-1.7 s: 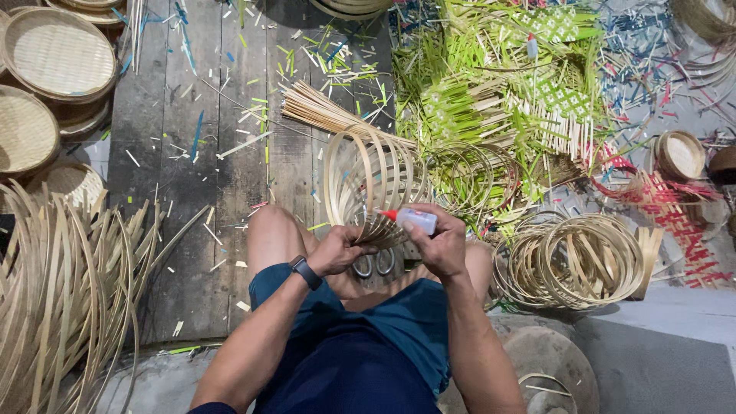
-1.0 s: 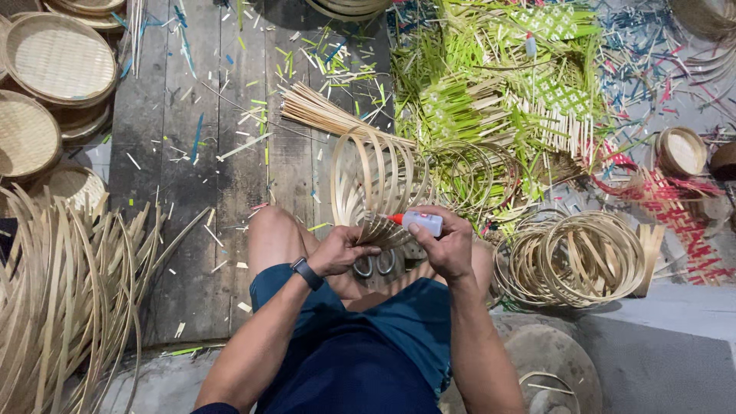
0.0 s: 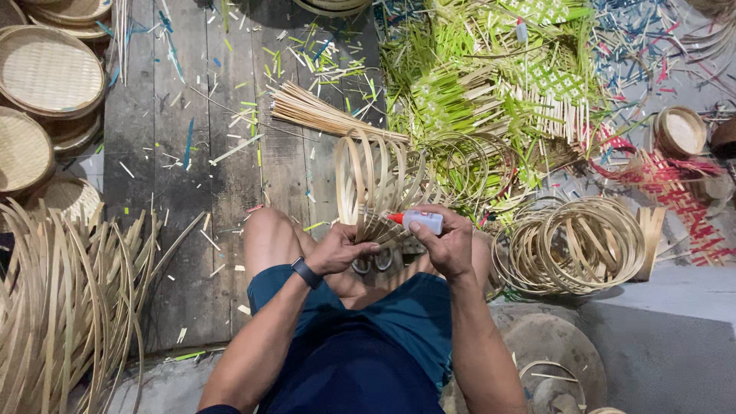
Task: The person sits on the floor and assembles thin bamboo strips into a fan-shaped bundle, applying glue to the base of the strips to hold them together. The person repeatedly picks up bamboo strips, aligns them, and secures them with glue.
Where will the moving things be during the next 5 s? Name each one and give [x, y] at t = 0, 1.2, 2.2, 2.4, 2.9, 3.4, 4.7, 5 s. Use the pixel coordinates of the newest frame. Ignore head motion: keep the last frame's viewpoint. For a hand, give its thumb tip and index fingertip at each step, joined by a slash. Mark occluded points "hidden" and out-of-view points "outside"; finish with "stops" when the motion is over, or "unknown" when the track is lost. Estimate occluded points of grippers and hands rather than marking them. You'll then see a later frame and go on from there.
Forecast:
white glue bottle with red tip: [420, 221] [441, 218] [442, 221] [443, 220] [441, 222] [453, 225] [458, 229] [473, 226]
right hand: [414, 225]/[412, 213] [432, 219]/[432, 209] [435, 222]/[432, 212] [436, 220]/[432, 213] [432, 223]/[431, 211] [449, 226]/[444, 218] [451, 230]/[449, 218] [471, 229]/[461, 219]

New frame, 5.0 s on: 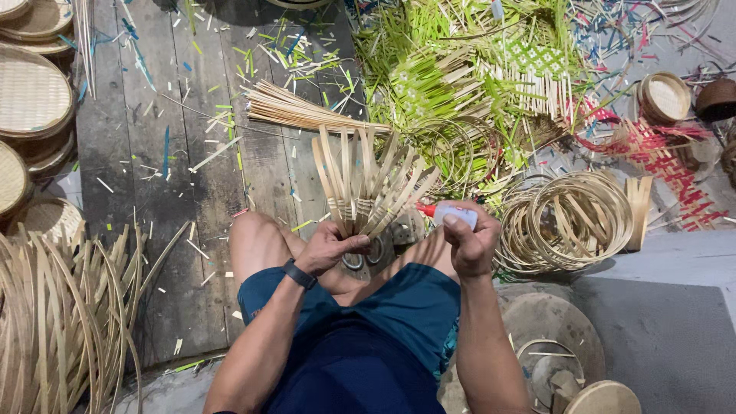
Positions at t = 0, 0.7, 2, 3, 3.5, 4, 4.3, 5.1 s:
white glue bottle with red tip: [453, 215] [453, 215] [441, 218] [370, 207] [356, 213] stops
bundle of bamboo hoops: [370, 184] [368, 183] [361, 183] [274, 168] [330, 149] [481, 160] [649, 189] [620, 216]
left hand: [363, 239]/[367, 238] [362, 240]/[368, 235] [365, 246]/[368, 235] [287, 217]/[288, 203] [324, 202]/[329, 194] [424, 209]/[427, 174] [371, 224]/[378, 206] [327, 240]/[329, 227]
right hand: [451, 218]/[442, 209] [451, 218]/[441, 209] [435, 221]/[431, 208] [367, 210]/[374, 201] [381, 210]/[395, 190] [450, 230]/[458, 206] [573, 207]/[577, 205] [511, 196]/[527, 183]

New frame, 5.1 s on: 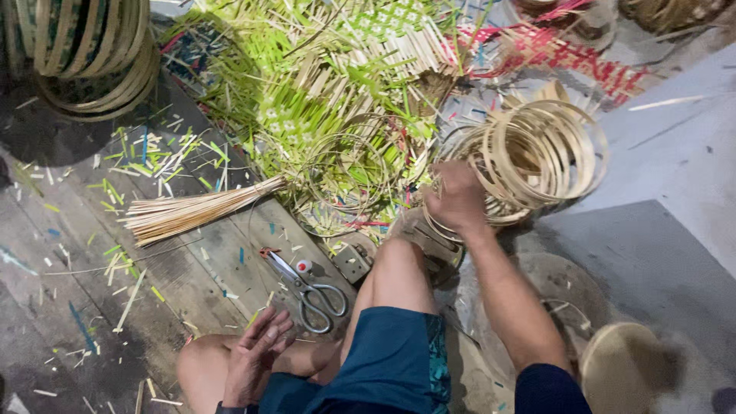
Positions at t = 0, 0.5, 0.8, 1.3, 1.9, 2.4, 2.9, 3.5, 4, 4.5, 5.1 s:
bundle of bamboo hoops: [354, 170] [354, 170] [355, 154] [361, 155] [326, 120] [140, 406] outside outside outside outside outside
left hand: [272, 332]/[273, 311] [268, 368]/[266, 349] [271, 363]/[267, 345] [278, 360]/[271, 344] [268, 331]/[254, 311] [270, 339]/[249, 298] [198, 377]/[201, 346] [182, 382]/[190, 357] [173, 385]/[173, 357] [159, 413]/[168, 387] [155, 401]/[167, 376]
right hand: [426, 190]/[434, 170] [367, 208]/[359, 199] [381, 192]/[380, 180] [379, 193]/[379, 187] [362, 162]/[363, 152] [274, 317]/[238, 302] [256, 306]/[250, 294] [217, 391]/[213, 371] [238, 395]/[231, 389] [281, 295]/[269, 286] [269, 360]/[260, 360]

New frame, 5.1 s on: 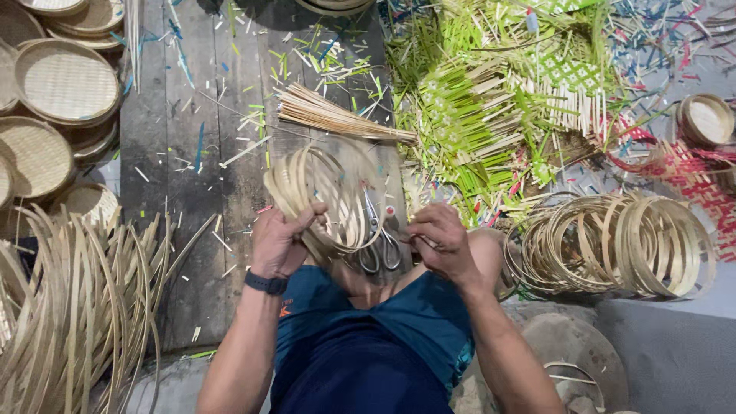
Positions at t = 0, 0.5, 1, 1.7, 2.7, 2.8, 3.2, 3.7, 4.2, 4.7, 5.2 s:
bundle of bamboo hoops: [328, 199] [346, 210] [324, 209] [342, 202] [374, 205] [376, 202] [354, 204] [353, 201] [374, 191] [376, 195] [385, 203]
left hand: [309, 215]/[318, 207] [346, 230]/[347, 219] [312, 191]/[310, 183] [326, 209]/[331, 206] [363, 262]/[369, 251] [366, 261]/[371, 251] [327, 231]/[337, 223] [319, 243]/[327, 234] [356, 256]/[363, 240] [356, 248]/[362, 239] [291, 199]/[301, 193]
right hand: [405, 239]/[406, 232] [373, 232]/[376, 231] [394, 234]/[382, 236] [406, 219]/[396, 228] [386, 212]/[380, 206] [371, 221]/[375, 214] [432, 209]/[417, 210] [406, 197]/[399, 196] [388, 190]/[380, 186] [385, 213]/[380, 214] [428, 214]/[419, 220]

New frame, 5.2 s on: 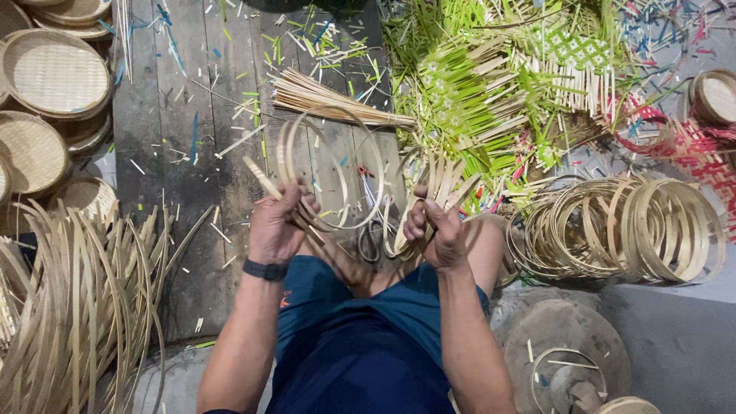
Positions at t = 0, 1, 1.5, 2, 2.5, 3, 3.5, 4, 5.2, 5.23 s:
bundle of bamboo hoops: [385, 190] [390, 177] [388, 180] [390, 188] [372, 203] [355, 202] [348, 198] stops
left hand: [290, 187]/[299, 181] [342, 239]/[345, 236] [359, 239]/[367, 226] [370, 248]/[358, 241] [370, 253]/[375, 260] [358, 245]/[372, 251] [360, 243]/[370, 244] [359, 242]/[366, 238] [364, 242]/[366, 231] [363, 241]/[366, 230]
right hand: [430, 201]/[420, 207] [403, 164]/[394, 158] [368, 206]/[367, 197] [362, 219]/[367, 202] [360, 209]/[360, 201] [362, 216]/[360, 214] [357, 215]/[359, 206] [356, 218]/[357, 209] [367, 216]/[366, 208] [366, 216]/[366, 208]

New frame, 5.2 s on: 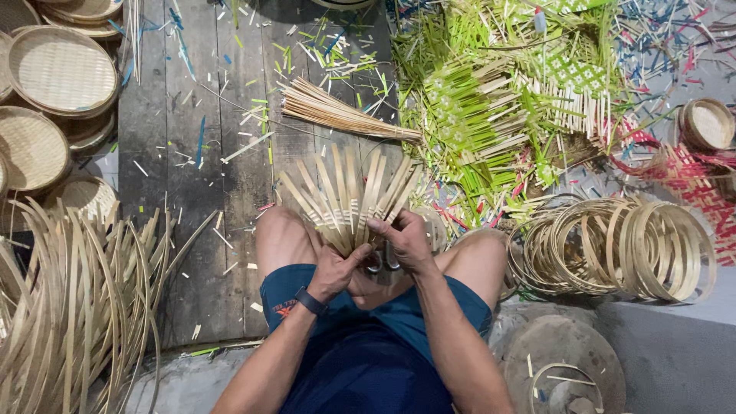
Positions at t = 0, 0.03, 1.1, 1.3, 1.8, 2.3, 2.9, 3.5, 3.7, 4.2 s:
white glue bottle with red tip: hidden hidden [402, 211] [414, 199] [419, 213] [411, 215] [412, 216] [415, 215] [431, 211] [422, 218]
bundle of bamboo hoops: [351, 200] [351, 200] [318, 191] [329, 182] [378, 190] [377, 197] [381, 199] [383, 198] stops
left hand: [367, 248]/[369, 237] [367, 247]/[369, 236] [338, 236]/[335, 221] [347, 230]/[347, 218] [377, 251]/[383, 244] [363, 259]/[377, 250] [364, 261]/[379, 255] [371, 263]/[384, 257] [369, 260]/[386, 251] [380, 260]/[387, 251]
right hand: [372, 223]/[371, 215] [371, 223]/[371, 215] [392, 210]/[400, 200] [407, 205]/[416, 190] [413, 221]/[410, 202] [403, 220]/[400, 206] [406, 221]/[405, 209] [409, 220]/[406, 208] [428, 215]/[418, 205] [414, 223]/[412, 211]

